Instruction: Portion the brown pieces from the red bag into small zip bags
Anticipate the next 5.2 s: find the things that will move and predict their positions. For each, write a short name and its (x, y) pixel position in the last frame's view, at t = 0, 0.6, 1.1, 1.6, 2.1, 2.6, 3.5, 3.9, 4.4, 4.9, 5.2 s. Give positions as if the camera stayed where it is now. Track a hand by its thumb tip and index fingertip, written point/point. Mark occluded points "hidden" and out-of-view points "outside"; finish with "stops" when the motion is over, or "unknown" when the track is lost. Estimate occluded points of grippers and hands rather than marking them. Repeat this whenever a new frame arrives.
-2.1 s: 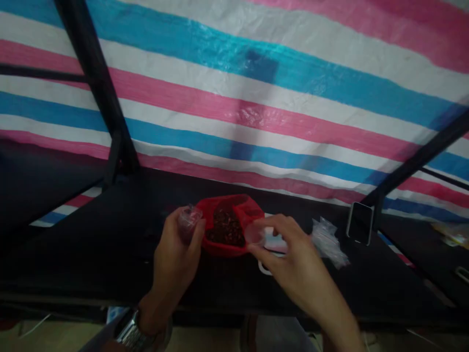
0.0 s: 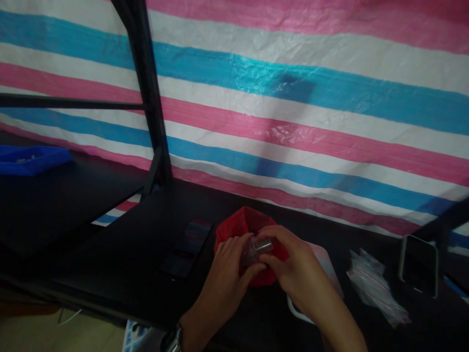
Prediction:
small clear plastic cup: (262, 246) (260, 237) (261, 243) (249, 246) (257, 244) (239, 244) (247, 241) (245, 245) (259, 240) (244, 248) (239, 243)
small clear zip bag: (248, 252) (224, 244) (216, 244) (209, 239) (230, 253) (230, 252) (202, 240) (203, 239) (224, 250) (234, 254) (229, 251)
red plastic bag of brown pieces: (248, 242) (248, 242) (248, 247) (247, 244) (248, 242) (248, 242) (234, 246) (233, 245) (241, 240) stops
left hand: (256, 261)/(254, 237) (236, 239)/(228, 231) (222, 242)/(222, 234) (223, 234)/(218, 228) (234, 248)/(231, 236) (237, 248)/(238, 238) (213, 240)/(210, 230) (219, 232)/(211, 229) (233, 244)/(231, 235) (239, 254)/(240, 238) (236, 249)/(235, 236)
right hand: (267, 256)/(252, 240) (267, 244)/(251, 226) (268, 251)/(253, 234) (244, 252)/(234, 239) (259, 254)/(253, 235) (248, 246)/(224, 236) (252, 247)/(240, 236) (239, 250)/(230, 239) (260, 247)/(258, 233) (253, 252)/(231, 244) (248, 243)/(227, 238)

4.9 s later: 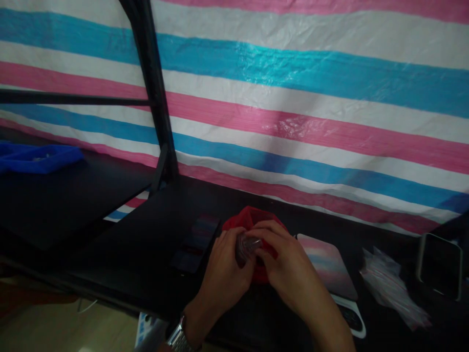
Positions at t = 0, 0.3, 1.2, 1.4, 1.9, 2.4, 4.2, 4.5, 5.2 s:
small clear plastic cup: (253, 244) (249, 240) (258, 251) (254, 251) (258, 246) (257, 239) (259, 234) hidden hidden
small clear zip bag: (243, 250) (237, 248) (215, 245) (218, 245) (219, 242) (241, 246) (232, 241) (248, 237) (283, 252)
red plastic bag of brown pieces: (254, 235) (254, 235) (249, 247) (248, 247) (248, 245) (254, 244) stops
left hand: (248, 251)/(248, 235) (245, 245)/(244, 232) (224, 245)/(222, 238) (227, 246)/(225, 237) (232, 238)/(227, 232) (247, 246)/(246, 236) (234, 259)/(232, 224) (254, 246)/(250, 221) (268, 236)/(270, 233)
right hand: (262, 249)/(240, 241) (257, 239)/(237, 234) (267, 258)/(250, 246) (260, 256)/(244, 245) (251, 252)/(246, 240) (258, 249)/(250, 235) (256, 234)/(253, 225) (263, 234)/(259, 232) (300, 236)/(296, 240)

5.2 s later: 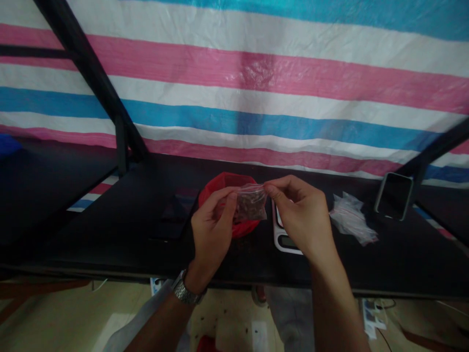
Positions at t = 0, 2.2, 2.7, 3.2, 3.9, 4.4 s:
small clear zip bag: (250, 203) (295, 212) (290, 197) (250, 211) (238, 212) (239, 209)
right hand: (265, 186)/(262, 191) (309, 194)/(305, 191) (307, 184)/(304, 186) (257, 189)/(259, 174) (240, 188)/(250, 178) (234, 188)/(244, 176)

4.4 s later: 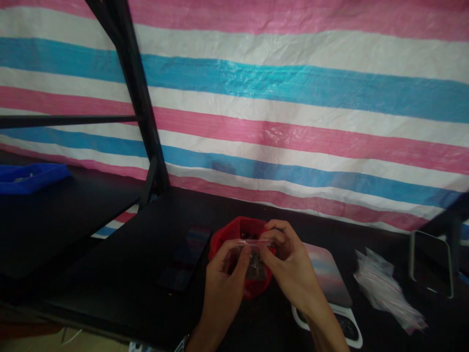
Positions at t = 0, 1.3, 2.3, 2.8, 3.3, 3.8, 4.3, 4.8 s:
small clear zip bag: (253, 259) (313, 227) (321, 241) stops
small clear zip bag: hidden hidden hidden hidden (383, 276) (382, 276) (279, 287) (214, 254)
left hand: (251, 244)/(252, 247) (229, 250)/(232, 236) (226, 250)/(234, 248) (241, 253)/(250, 255) (247, 256)/(257, 261) (256, 269)/(270, 276) (285, 298)/(277, 264) (223, 245)/(218, 231)
right hand: (254, 242)/(264, 228) (331, 221)/(343, 222) (376, 275)/(371, 268) (379, 279)/(370, 273) (388, 277)/(377, 278) (403, 278)/(384, 276) (289, 277)/(282, 283) (247, 244)/(243, 238)

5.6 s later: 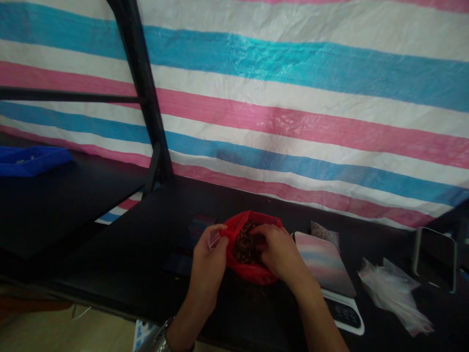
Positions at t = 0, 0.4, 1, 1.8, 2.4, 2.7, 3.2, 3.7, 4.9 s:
small clear plastic cup: (259, 242) (254, 242) (257, 235) (269, 235) (251, 251) (250, 253) (259, 228) (254, 228) (251, 238)
small clear zip bag: (213, 240) (210, 239) (211, 243) (237, 255) (247, 261) (244, 260) (225, 247) (213, 239) (235, 250)
left hand: (230, 233)/(226, 227) (230, 229)/(223, 227) (226, 231)/(217, 234) (250, 252)/(239, 233) (251, 260)/(253, 244) (251, 257)/(254, 241) (242, 241)/(225, 228) (227, 232)/(224, 227) (244, 242)/(241, 234)
right hand: (264, 247)/(249, 235) (249, 248)/(240, 237) (262, 245)/(254, 234) (272, 243)/(262, 230) (269, 262)/(239, 248) (275, 265)/(238, 249) (268, 232)/(253, 223) (258, 232)/(245, 224) (259, 246)/(248, 233)

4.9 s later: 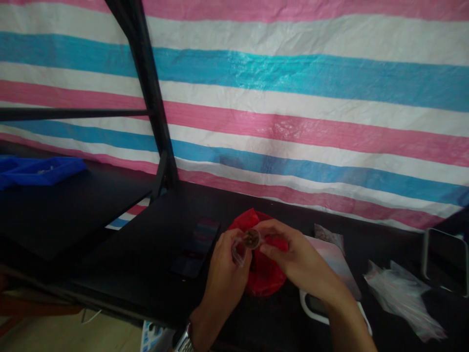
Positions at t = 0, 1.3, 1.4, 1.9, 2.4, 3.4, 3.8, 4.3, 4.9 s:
small clear plastic cup: (254, 240) (261, 237) (260, 236) (251, 233) (249, 243) (237, 242) (255, 258) (259, 258) (250, 256)
small clear zip bag: (239, 252) (213, 243) (214, 244) (215, 235) (216, 236) (231, 247) (225, 250) (222, 264) (213, 261)
left hand: (247, 244)/(244, 236) (224, 242)/(217, 234) (224, 244)/(218, 234) (228, 233)/(223, 227) (229, 236)/(222, 228) (246, 245)/(240, 231) (238, 249)/(229, 237) (233, 272)/(227, 252) (231, 259)/(219, 245)
right hand: (262, 247)/(251, 235) (268, 244)/(255, 234) (270, 242)/(256, 233) (256, 236)/(247, 229) (246, 250)/(237, 241) (254, 244)/(229, 246) (269, 261)/(250, 257) (276, 269)/(254, 260) (251, 262)/(237, 250)

